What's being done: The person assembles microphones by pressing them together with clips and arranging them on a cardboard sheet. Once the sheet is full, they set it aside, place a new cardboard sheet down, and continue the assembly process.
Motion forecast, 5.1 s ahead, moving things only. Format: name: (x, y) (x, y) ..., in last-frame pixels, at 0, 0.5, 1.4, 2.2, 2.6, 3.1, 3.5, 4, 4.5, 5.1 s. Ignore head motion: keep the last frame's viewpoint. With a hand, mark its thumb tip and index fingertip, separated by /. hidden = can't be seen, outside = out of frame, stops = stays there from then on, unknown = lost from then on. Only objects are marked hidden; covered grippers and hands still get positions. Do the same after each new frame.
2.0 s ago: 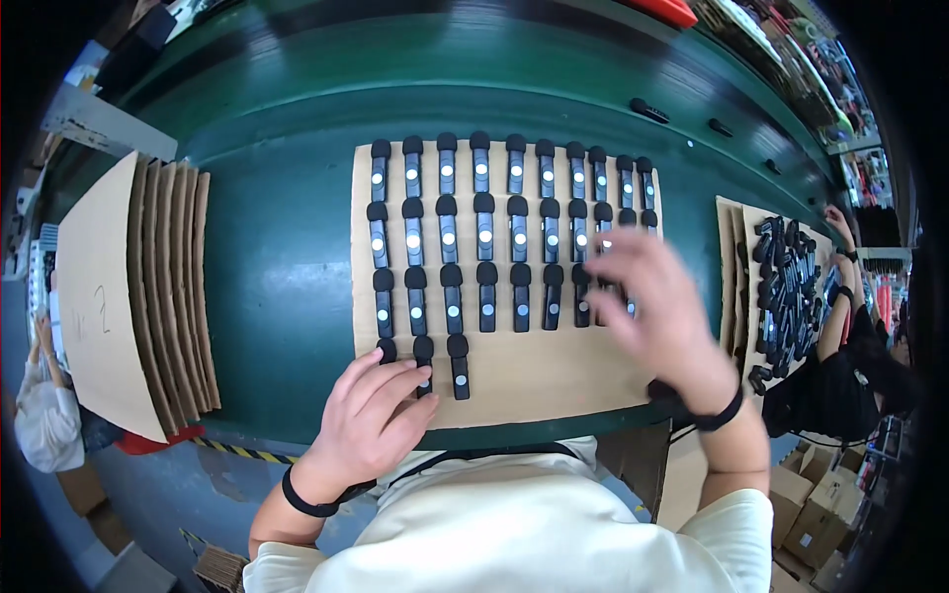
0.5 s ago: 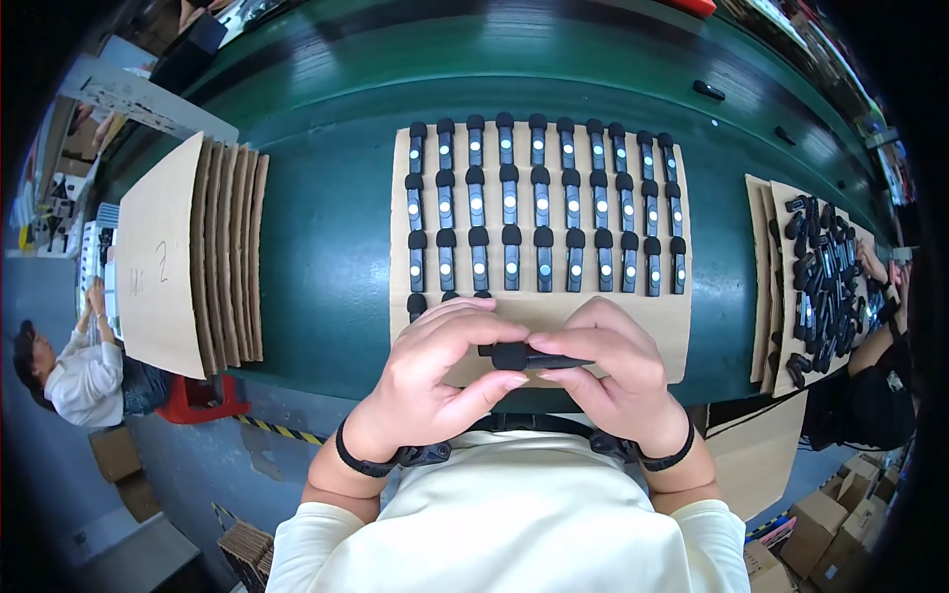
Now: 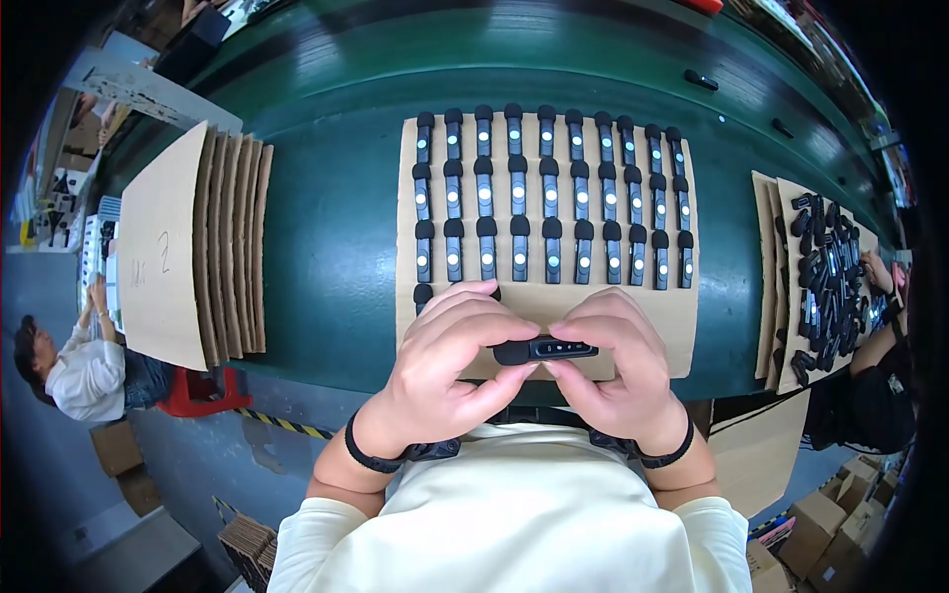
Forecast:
black clip-on microphone: (544, 351) (534, 339) (523, 327) (518, 294) stops
black clip-on microphone: (701, 80) (701, 80) (701, 80) (701, 80) (701, 80) (568, 21) (449, 280) (411, 272) (449, 287) (477, 309)
black clip-on microphone: (783, 129) (783, 129) (783, 129) (783, 129) (783, 129) (783, 129) (783, 129) (692, 78) (664, 112) (587, 310)
left hand: (529, 365)/(528, 332) (524, 355)/(523, 324) (461, 333)/(454, 310) (415, 289)/(411, 279) (386, 253)/(381, 244) (382, 256)/(378, 246) (435, 296)/(424, 261) (415, 292)/(400, 263) (452, 306)/(440, 274) (477, 328)/(473, 293)
right hand: (549, 358)/(558, 330) (547, 351)/(552, 325) (547, 357)/(535, 335) (581, 332)/(573, 303) (667, 92)/(663, 73) (601, 63)/(608, 54) (493, 295)/(500, 270) (686, 88)/(687, 74) (678, 126)/(669, 113) (578, 331)/(586, 295)

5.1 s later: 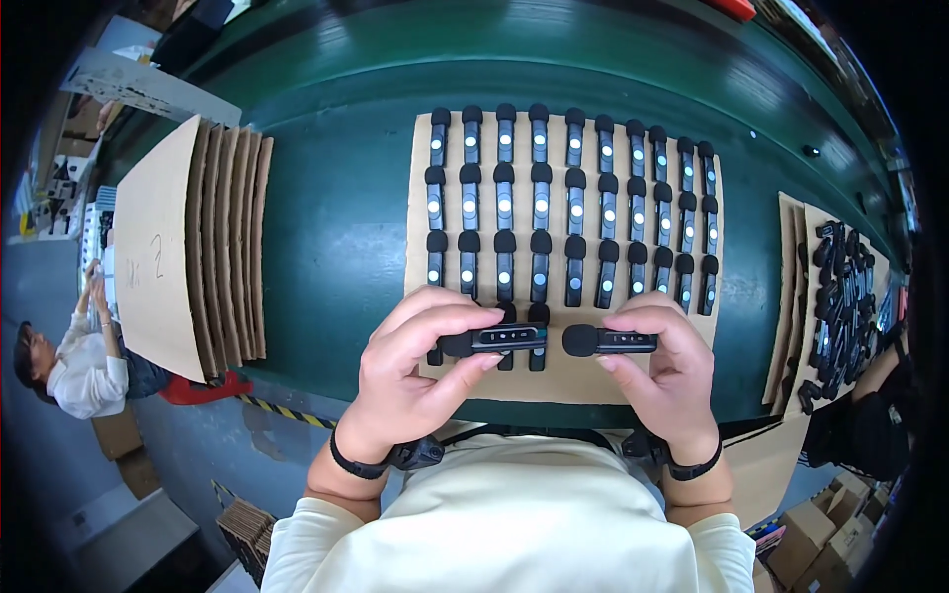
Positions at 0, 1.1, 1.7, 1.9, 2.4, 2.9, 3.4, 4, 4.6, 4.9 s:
black clip-on microphone: (495, 339) (501, 353) (502, 348) (510, 347) (543, 362) (571, 382) (571, 347) (570, 331) (582, 334) (582, 334)
black clip-on microphone: (609, 341) (598, 350) (591, 343) (595, 345) (568, 357) (614, 375) (604, 356) (607, 337) stops
black clip-on microphone: (811, 151) (811, 151) (811, 151) (811, 151) (811, 151) (811, 151) (811, 151) (811, 151) (811, 151) (700, 64)
left hand: (493, 354)/(490, 319) (499, 371)/(503, 335) (508, 361)/(516, 331) (507, 356)/(523, 333) (530, 365)/(537, 348) (553, 393)/(570, 373) (559, 398)/(569, 389) (561, 387)/(574, 377) (506, 368)/(509, 355) (498, 361)/(498, 349)
right hand: (597, 359)/(609, 325) (581, 368)/(594, 335) (588, 363)/(609, 338) (597, 365)/(616, 340) (561, 370)/(568, 340) (605, 387)/(616, 363) (605, 395)/(600, 380) (619, 374)/(618, 348) (717, 94)/(711, 72) (714, 89)/(707, 71)

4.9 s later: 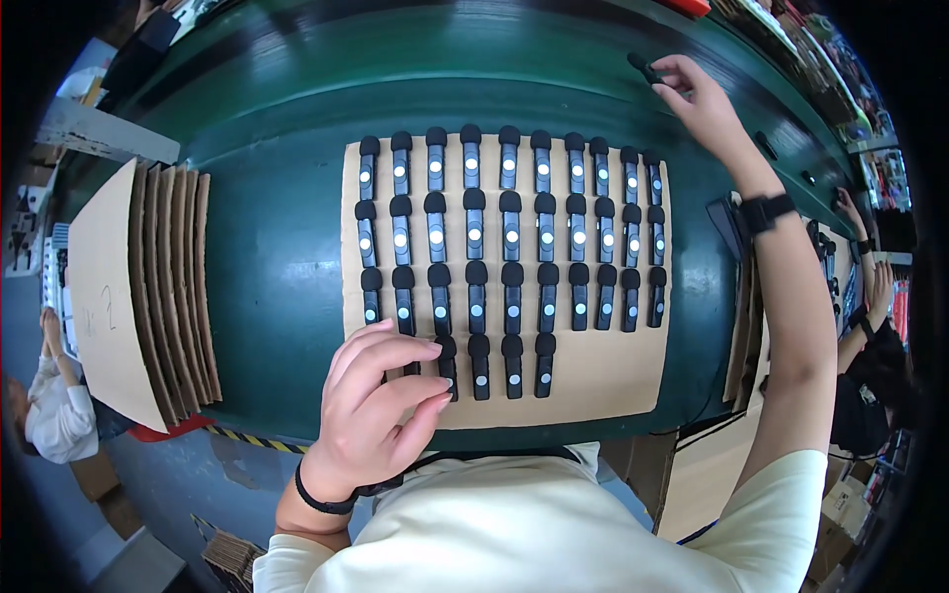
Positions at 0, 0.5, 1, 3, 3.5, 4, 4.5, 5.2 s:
black clip-on microphone: (645, 68) (563, 393) (521, 408) (586, 396) (588, 368) stops
black clip-on microphone: (765, 145) (765, 145) (765, 145) (765, 145) (765, 145) (675, 94) (671, 109) (560, 433)
left hand: (441, 396)/(438, 387) (499, 421)/(503, 384) (503, 422)/(505, 386) (466, 405)/(469, 389) (464, 402)/(465, 387) (453, 391)/(453, 374) (457, 389)/(458, 371) (517, 425)/(524, 375)
right hand: (661, 91)/(655, 72) (561, 405)/(565, 371) (520, 420)/(528, 386) (579, 418)/(584, 405) (599, 389)/(601, 366) (688, 118)/(691, 103) (691, 128)/(679, 110) (541, 417)/(552, 387)

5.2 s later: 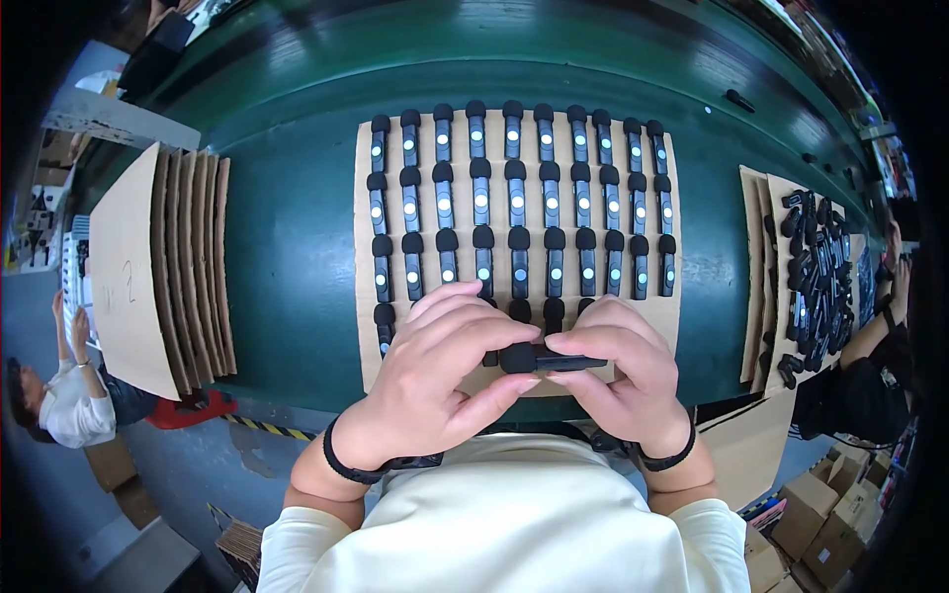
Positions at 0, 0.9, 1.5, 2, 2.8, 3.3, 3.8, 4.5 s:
black clip-on microphone: (552, 359) (536, 360) (541, 364) (635, 342) (613, 329) stops
black clip-on microphone: (738, 101) (738, 101) (738, 101) (738, 101) (738, 101) (738, 101) (636, 64) (550, 363)
left hand: (522, 384)/(527, 330) (517, 374)/(525, 341) (522, 371)/(522, 344) (504, 364)/(503, 345) (484, 359)/(487, 345) (475, 344)/(472, 330) (475, 341)/(473, 328) (524, 384)/(534, 337)
right hand: (547, 377)/(556, 341) (538, 371)/(546, 338) (542, 376)/(558, 351) (631, 363)/(645, 349) (630, 358)/(634, 337) (671, 85)/(668, 64) (655, 92)/(642, 70) (543, 385)/(552, 340)

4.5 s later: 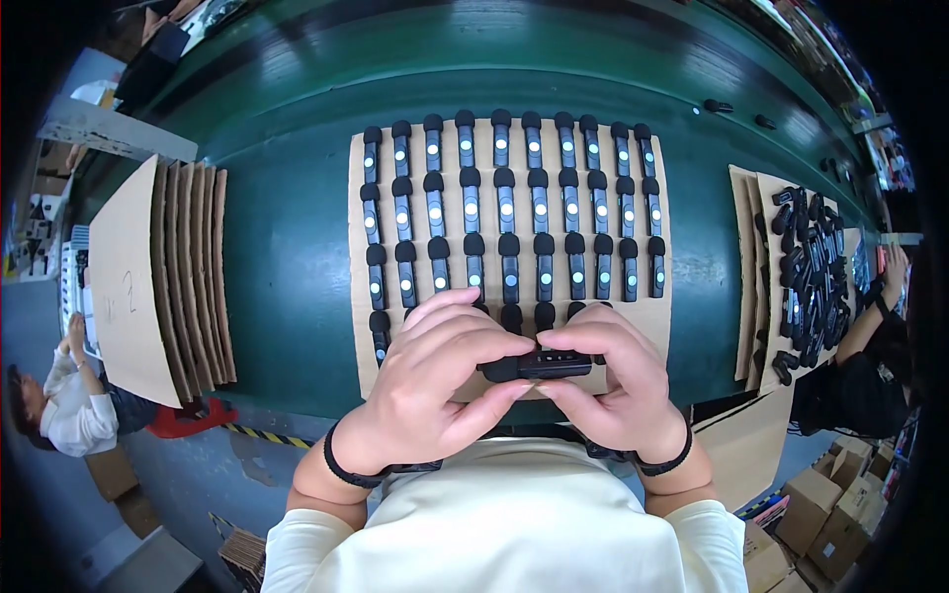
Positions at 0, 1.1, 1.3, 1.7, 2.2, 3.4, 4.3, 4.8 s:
black clip-on microphone: (538, 365) (547, 370) (607, 354) (625, 345) (614, 325) stops
black clip-on microphone: (718, 107) (718, 107) (718, 107) (718, 107) (718, 107) (592, 325) (549, 361) (569, 367)
left hand: (516, 386)/(524, 341) (524, 378)/(529, 348) (511, 374)/(514, 348) (496, 368)/(497, 349) (493, 368)/(494, 350) (521, 371)/(524, 328) (524, 375)/(527, 342) (530, 376)/(536, 349)
right hand: (534, 387)/(541, 343) (554, 384)/(561, 360) (609, 369)/(620, 350) (628, 382)/(631, 370) (659, 339)/(661, 322) (596, 351)/(595, 311) (545, 369)/(555, 344) (552, 375)/(554, 351)

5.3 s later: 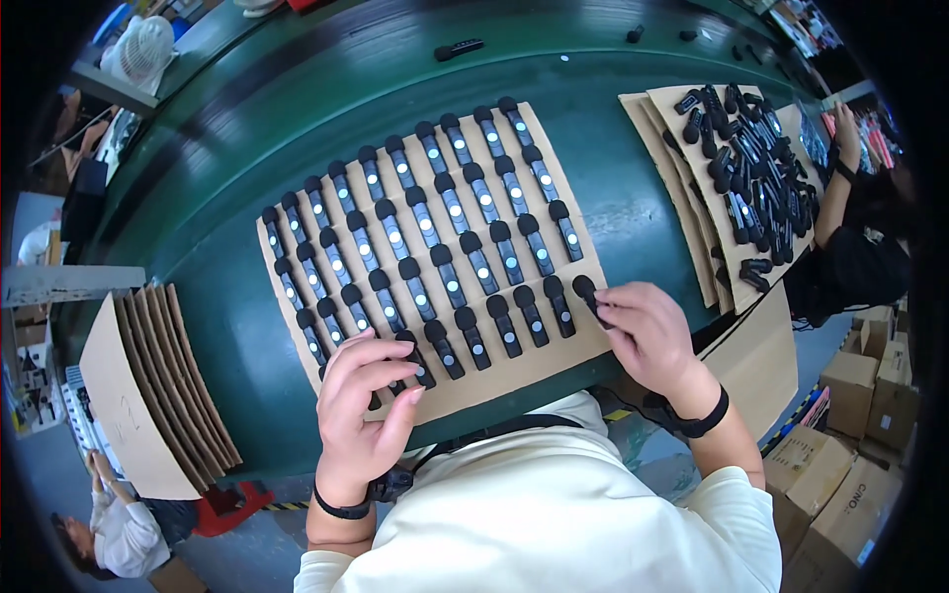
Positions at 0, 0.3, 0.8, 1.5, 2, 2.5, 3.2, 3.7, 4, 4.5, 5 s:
cardboard sheet with handwriting: (122, 403) (122, 403) (122, 403) (122, 403) (122, 403) (123, 408) (182, 346) (436, 274) (421, 277) stops
left hand: (419, 389)/(408, 371) (409, 387)/(399, 372) (406, 390)/(397, 376) (249, 493)/(241, 491) (152, 511)/(151, 499) (135, 487)/(135, 476) (171, 496)/(158, 462) (353, 419)/(346, 415) (332, 410)/(321, 398) (308, 363)/(275, 315) (290, 355)/(256, 308)
right hand: (604, 328)/(605, 313) (599, 339)/(598, 327) (601, 332)/(597, 315) (255, 438)/(235, 402) (151, 396)/(152, 369) (137, 395)/(137, 377) (350, 246)/(332, 168) (620, 242)/(603, 194) (603, 241)/(588, 201) (586, 239)/(577, 192) (593, 211)/(583, 160)

